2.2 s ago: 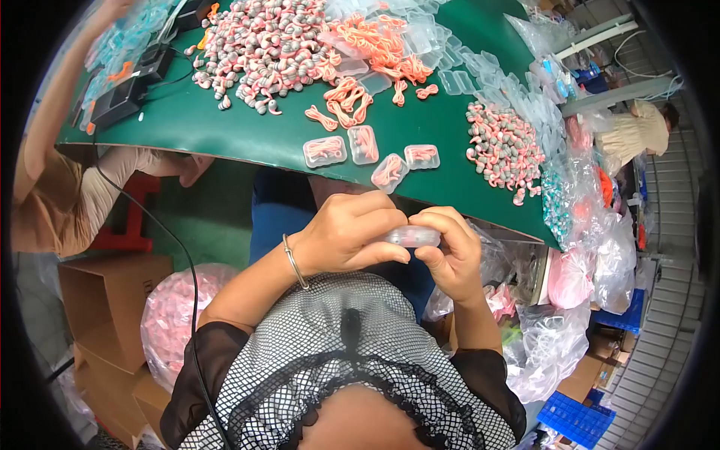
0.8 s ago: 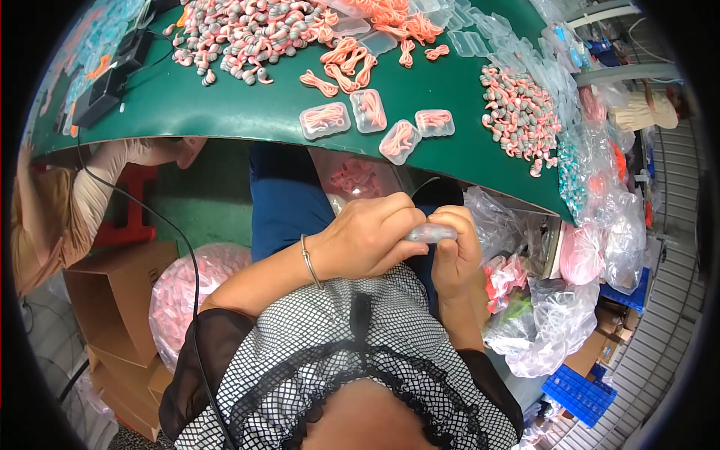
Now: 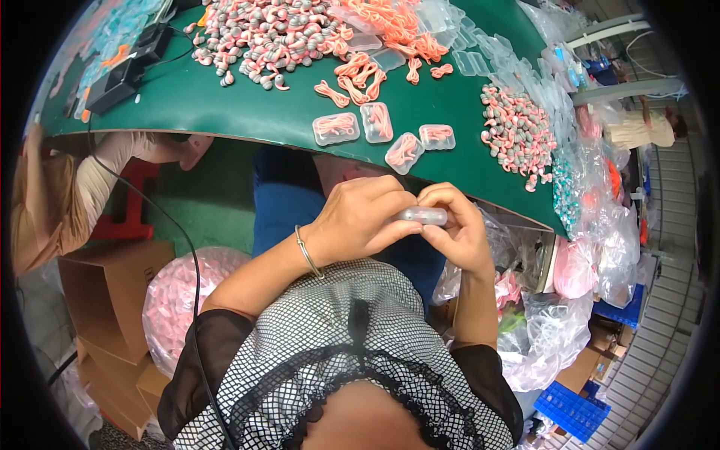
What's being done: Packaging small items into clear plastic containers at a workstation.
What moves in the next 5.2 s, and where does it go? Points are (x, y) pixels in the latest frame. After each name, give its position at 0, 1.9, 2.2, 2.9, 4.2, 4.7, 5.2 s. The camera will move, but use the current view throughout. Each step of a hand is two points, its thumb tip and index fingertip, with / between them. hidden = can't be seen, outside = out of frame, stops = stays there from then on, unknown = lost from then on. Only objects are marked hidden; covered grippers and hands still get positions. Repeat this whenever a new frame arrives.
clear hinged plastic case: (471, 64) (471, 64) (471, 64) (471, 64) (471, 64) (463, 86) (457, 89)
left hand: (413, 229)/(411, 202) (364, 179)/(366, 177) (340, 161)/(346, 156) (340, 160)/(346, 153) (328, 103)/(325, 82) (327, 108)/(324, 89) (286, 92)/(278, 76)
right hand: (421, 228)/(421, 207) (375, 191)/(365, 190) (373, 182)/(373, 176) (374, 164)/(363, 159) (471, 82)/(471, 57) (462, 92)/(457, 69) (453, 100)/(453, 63)

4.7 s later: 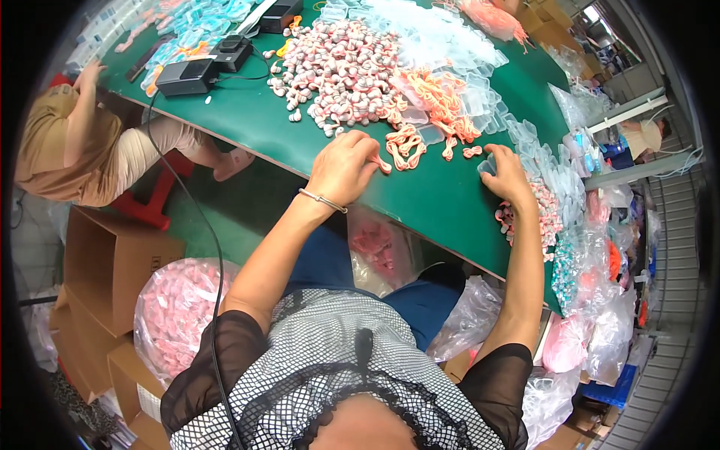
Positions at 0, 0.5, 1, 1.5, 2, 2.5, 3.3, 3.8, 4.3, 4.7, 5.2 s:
clear hinged plastic case: (488, 166) (483, 169) (448, 195) (445, 202) (448, 197) (446, 204) (443, 203) (445, 198) (444, 203) stops
bundled orange cord: (471, 151) (471, 151) (471, 151) (471, 151) (471, 151) (466, 151) (462, 199) (461, 197) (468, 198) (438, 206) (443, 209)
pink and grey earplug: hidden hidden hidden (428, 192) (435, 202) (441, 211) (437, 211) (437, 211) (437, 212) hidden hidden
left hand: (373, 166)/(374, 149) (341, 142)/(337, 126) (384, 168)/(391, 157) (420, 189)/(426, 184) (435, 209)/(441, 205) (429, 220)/(442, 196) (426, 224)/(443, 198) (428, 224)/(443, 211) (429, 224)/(438, 200) stops
right hand: (487, 172)/(486, 150) (478, 179)/(483, 145) (433, 222)/(429, 207) (501, 214)/(500, 208) (444, 217)/(450, 213) (473, 161)/(473, 152) (469, 206)/(474, 201) (448, 225)/(450, 220) (467, 211)/(471, 201) (452, 213)/(452, 207) (459, 199)/(460, 183)

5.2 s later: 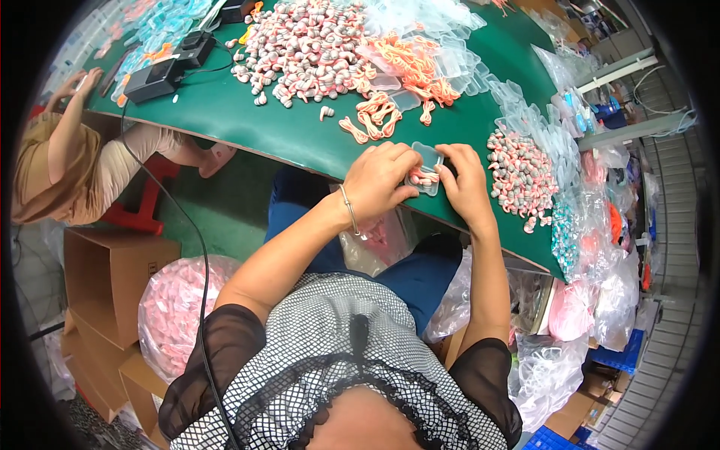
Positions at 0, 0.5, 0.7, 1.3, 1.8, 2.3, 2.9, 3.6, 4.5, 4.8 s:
clear hinged plastic case: (425, 170) (429, 174) (417, 171) (388, 178) (388, 178) (388, 178) (388, 178) hidden hidden hidden
clear hinged plastic case: hidden hidden hidden (482, 86) (436, 163) stops
bundled orange cord: (428, 112) (428, 112) (428, 112) (428, 112) (428, 112) (428, 112) (428, 112) (428, 112) (434, 114) (443, 159)
pink and grey earplug: (326, 112) (326, 112) (326, 112) (326, 112) hidden hidden hidden hidden (437, 174) (436, 176)
left hand: (410, 193)/(420, 163) (420, 182)/(421, 162) (408, 182)/(406, 167) (357, 153)/(363, 134) (321, 110)/(326, 107) (346, 117)/(347, 114) (375, 121)/(378, 112) (430, 173)/(430, 166) (423, 186)/(430, 161) (421, 187)/(426, 159)
right hand: (442, 164)/(441, 147) (431, 185)/(435, 168) (423, 178)/(422, 165) (470, 100)/(477, 86) (466, 165)/(467, 154) (488, 141)/(492, 140) (476, 153)/(476, 149) (447, 183)/(444, 174) (436, 122)/(439, 114) (453, 169)/(451, 160)

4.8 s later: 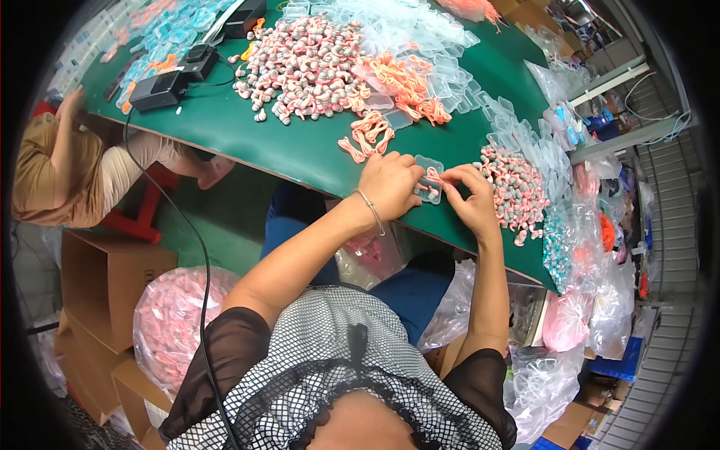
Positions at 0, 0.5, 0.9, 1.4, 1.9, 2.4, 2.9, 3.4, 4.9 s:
clear hinged plastic case: (429, 180) (432, 180) (432, 179) (439, 185) (434, 183) (440, 192) (432, 184) (425, 191) (358, 239)
bundled orange cord: (434, 175) (431, 188) (431, 189) (437, 195) (433, 190) hidden hidden hidden hidden
left hand: (414, 202)/(419, 176) (418, 201)/(418, 183) (422, 201)/(423, 181) (425, 207)/(426, 187) (417, 202)/(426, 173) (434, 197)/(429, 182) (424, 189)/(417, 173) (416, 204)/(414, 179) (356, 237)/(359, 241)
right hand: (445, 186)/(443, 177) (443, 188)/(443, 183) (446, 196)/(444, 181) (446, 213)/(447, 190) (444, 173)/(445, 158) (442, 196)/(442, 179) (429, 189)/(428, 168) (431, 200)/(428, 181) (419, 194)/(426, 164)

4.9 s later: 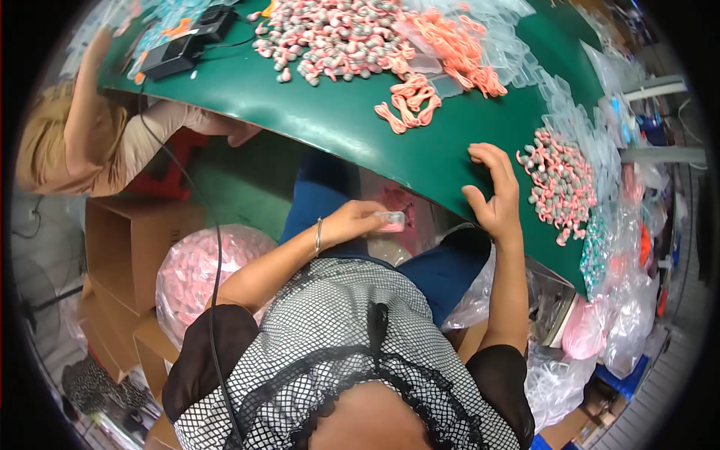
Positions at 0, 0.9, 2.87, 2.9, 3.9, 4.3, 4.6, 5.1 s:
left hand: (388, 219)/(391, 221) (404, 166)/(407, 162) (399, 121)/(397, 112) (399, 121)/(397, 112) (398, 129)/(395, 113) (340, 79)/(337, 65) (343, 81)/(336, 73) (374, 134)/(371, 129)
right hand: (462, 185)/(473, 152) (469, 199)/(473, 180) (468, 55)/(467, 41) (473, 55)/(472, 42) (481, 167)/(489, 160) (475, 164)/(482, 159) stops

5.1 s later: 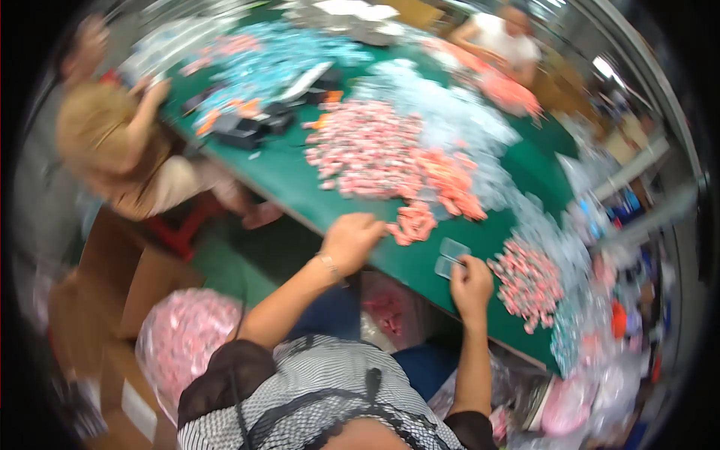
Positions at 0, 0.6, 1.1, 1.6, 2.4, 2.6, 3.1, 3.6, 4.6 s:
clear hinged plastic case: (451, 259) (444, 259) (447, 261) (447, 261) (451, 260) (445, 257) (441, 270) (439, 262) (444, 272)
bundled orange cord: hidden hidden (420, 229) (420, 229) (420, 229) (420, 229) (420, 233) (437, 263) hidden
pink and grey earplug: hidden (367, 240) (381, 243) (437, 264) (438, 269) (438, 271) (438, 274) hidden hidden
left hand: (378, 237)/(377, 233) (361, 239)/(360, 235) (377, 242)/(378, 235) (433, 266)/(434, 258) (446, 277)/(447, 260) (433, 276)/(438, 257) (428, 283)/(435, 263) (426, 282)/(431, 259) (437, 276)/(438, 260)
right hand: (456, 267)/(461, 262) (443, 265)/(450, 261) (471, 268)/(476, 263) (475, 269)/(480, 267) (456, 274)/(459, 274) (454, 271)/(457, 269) (429, 229)/(427, 224) (445, 269)/(446, 264) (441, 281)/(445, 265)

